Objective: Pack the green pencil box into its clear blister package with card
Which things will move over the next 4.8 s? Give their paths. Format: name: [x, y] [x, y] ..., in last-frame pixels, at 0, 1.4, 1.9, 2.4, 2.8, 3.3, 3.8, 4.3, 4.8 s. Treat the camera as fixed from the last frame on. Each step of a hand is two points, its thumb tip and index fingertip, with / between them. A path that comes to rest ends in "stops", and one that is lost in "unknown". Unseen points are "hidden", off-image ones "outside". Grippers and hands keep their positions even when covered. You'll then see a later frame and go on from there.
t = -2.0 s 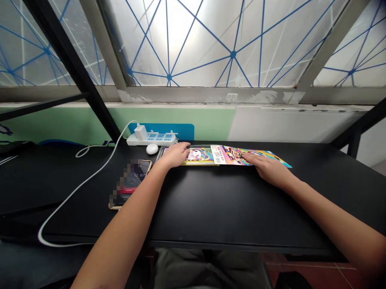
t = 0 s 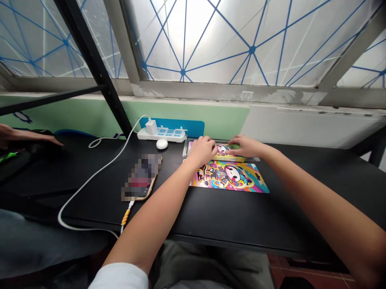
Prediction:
green pencil box with cartoon lids: [222, 152] [227, 175] [232, 178] [233, 177] [229, 176] [230, 175] [224, 172] stops
left hand: [216, 146]/[214, 146] [208, 187]/[208, 168] [210, 191]/[205, 154] [213, 190]/[199, 147] [206, 167]/[199, 164] [210, 184]/[201, 174] [202, 175]/[199, 166] [198, 174]/[196, 162] [201, 177]/[194, 161]
right hand: [225, 152]/[227, 146] [249, 193]/[244, 180] [262, 171]/[255, 169] [263, 164]/[261, 158] [256, 184]/[253, 166] [257, 175]/[254, 169] [250, 188]/[245, 167] [248, 187]/[245, 163] [248, 181]/[245, 160]

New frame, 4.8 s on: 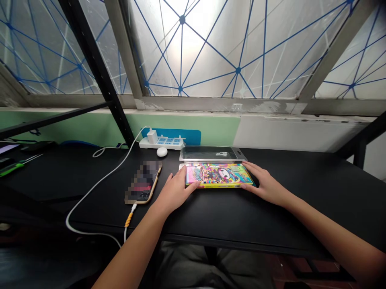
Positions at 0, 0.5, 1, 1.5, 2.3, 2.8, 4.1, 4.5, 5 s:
green pencil box with cartoon lids: [218, 175] [214, 174] [216, 175] [217, 173] [220, 177] [218, 175] [213, 152] [208, 155] [208, 155]
colorful printed backing card: [220, 168] [220, 168] [220, 168] [220, 168] [220, 168] [220, 168] [220, 168] [218, 171] [223, 178]
left hand: [198, 181]/[192, 167] [200, 187]/[185, 158] [199, 182]/[184, 156] [195, 171]/[186, 160] [198, 181]/[187, 164] [193, 173]/[183, 159] [195, 153]/[192, 147] [207, 156]/[204, 149] [205, 154]/[204, 156]
right hand: [241, 184]/[239, 165] [208, 181]/[212, 169] [205, 182]/[213, 169] [207, 177]/[215, 163] [249, 202]/[249, 166] [246, 185]/[246, 168] [236, 155]/[230, 154] [222, 180]/[214, 172] [219, 185]/[216, 175]

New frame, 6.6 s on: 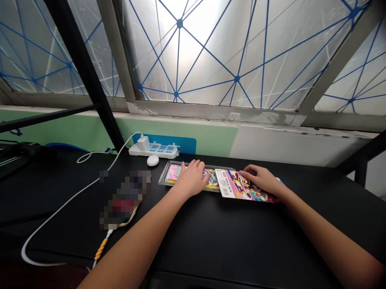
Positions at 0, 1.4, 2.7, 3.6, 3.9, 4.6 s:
green pencil box with cartoon lids: [194, 177] [194, 177] [194, 177] [212, 167] [219, 164] [220, 169]
colorful printed backing card: [250, 185] [277, 185] [248, 185] [223, 186] [220, 175] [221, 179]
clear plastic blister tray: [197, 177] [208, 181] [208, 181] [218, 167] [221, 163] [222, 168]
left hand: [208, 173]/[205, 172] [210, 175]/[206, 175] [188, 148]/[195, 156] [203, 168]/[197, 170] [205, 160]/[200, 160] [217, 168]/[202, 168]
right hand: [241, 172]/[244, 175] [255, 170]/[261, 173] [236, 177]/[236, 170] [236, 175]/[242, 176] [240, 170]/[253, 171] [241, 174]/[253, 172]

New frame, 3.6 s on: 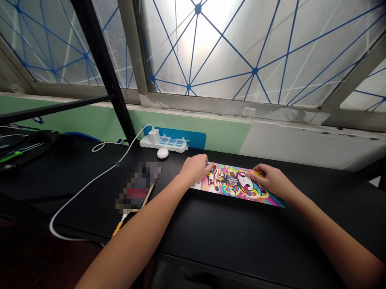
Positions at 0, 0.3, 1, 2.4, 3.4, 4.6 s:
green pencil box with cartoon lids: [224, 163] [232, 159] [234, 164] [231, 171] [225, 169] hidden
colorful printed backing card: [232, 182] [232, 171] [233, 175] [225, 175] [222, 164] [233, 173]
clear plastic blister tray: [234, 162] [237, 158] [238, 162] [229, 172] [223, 169] [228, 182]
left hand: [213, 162]/[207, 165] [217, 154]/[211, 155] [229, 163]/[213, 163] [231, 185]/[227, 160] [229, 176]/[234, 164] [196, 158]/[197, 147]
right hand: [247, 172]/[253, 174] [253, 167]/[267, 169] [253, 171]/[267, 170] [245, 182]/[250, 156] [245, 178]/[247, 169] [227, 192]/[224, 171]

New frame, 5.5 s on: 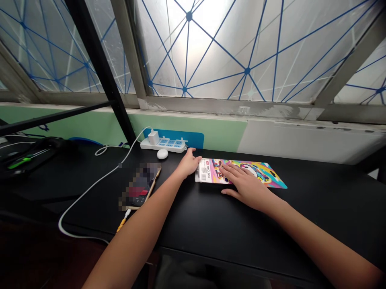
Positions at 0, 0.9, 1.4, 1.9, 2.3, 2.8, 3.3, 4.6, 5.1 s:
colorful printed backing card: [239, 173] [253, 174] [268, 176] [272, 194] [277, 214] [225, 196] [223, 191] stops
clear plastic blister tray: [228, 182] [215, 165] stops
left hand: [200, 156]/[196, 150] [223, 169]/[218, 160] [214, 166]/[209, 156] [210, 162]/[207, 155] [210, 160]/[206, 154] [216, 166]/[215, 160] [213, 162]/[214, 160] [214, 164]/[215, 160] [209, 160]/[204, 154]
right hand: [222, 189]/[217, 169] [228, 185]/[223, 167] [246, 180]/[238, 167] unknown

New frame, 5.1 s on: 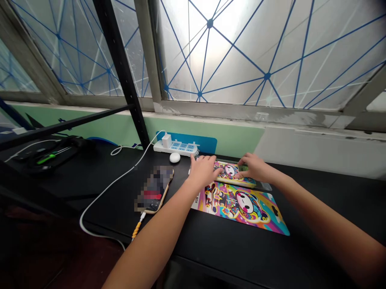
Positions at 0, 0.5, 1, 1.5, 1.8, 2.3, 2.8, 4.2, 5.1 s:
green pencil box with cartoon lids: [224, 173] [227, 160] [232, 205] [233, 205] [235, 206] [241, 209] [235, 209] [236, 201] [240, 209]
left hand: [225, 167]/[219, 159] [224, 164]/[220, 154] [217, 214]/[212, 192] [212, 204]/[200, 177] [215, 208]/[197, 173] [217, 215]/[207, 201] unknown
right hand: [234, 175]/[239, 167] [251, 171]/[251, 163] [263, 229]/[259, 217] [269, 238]/[263, 210] [277, 194]/[272, 199] [288, 211]/[282, 206] [272, 230]/[277, 210] [245, 188]/[241, 187] [287, 244]/[297, 208]

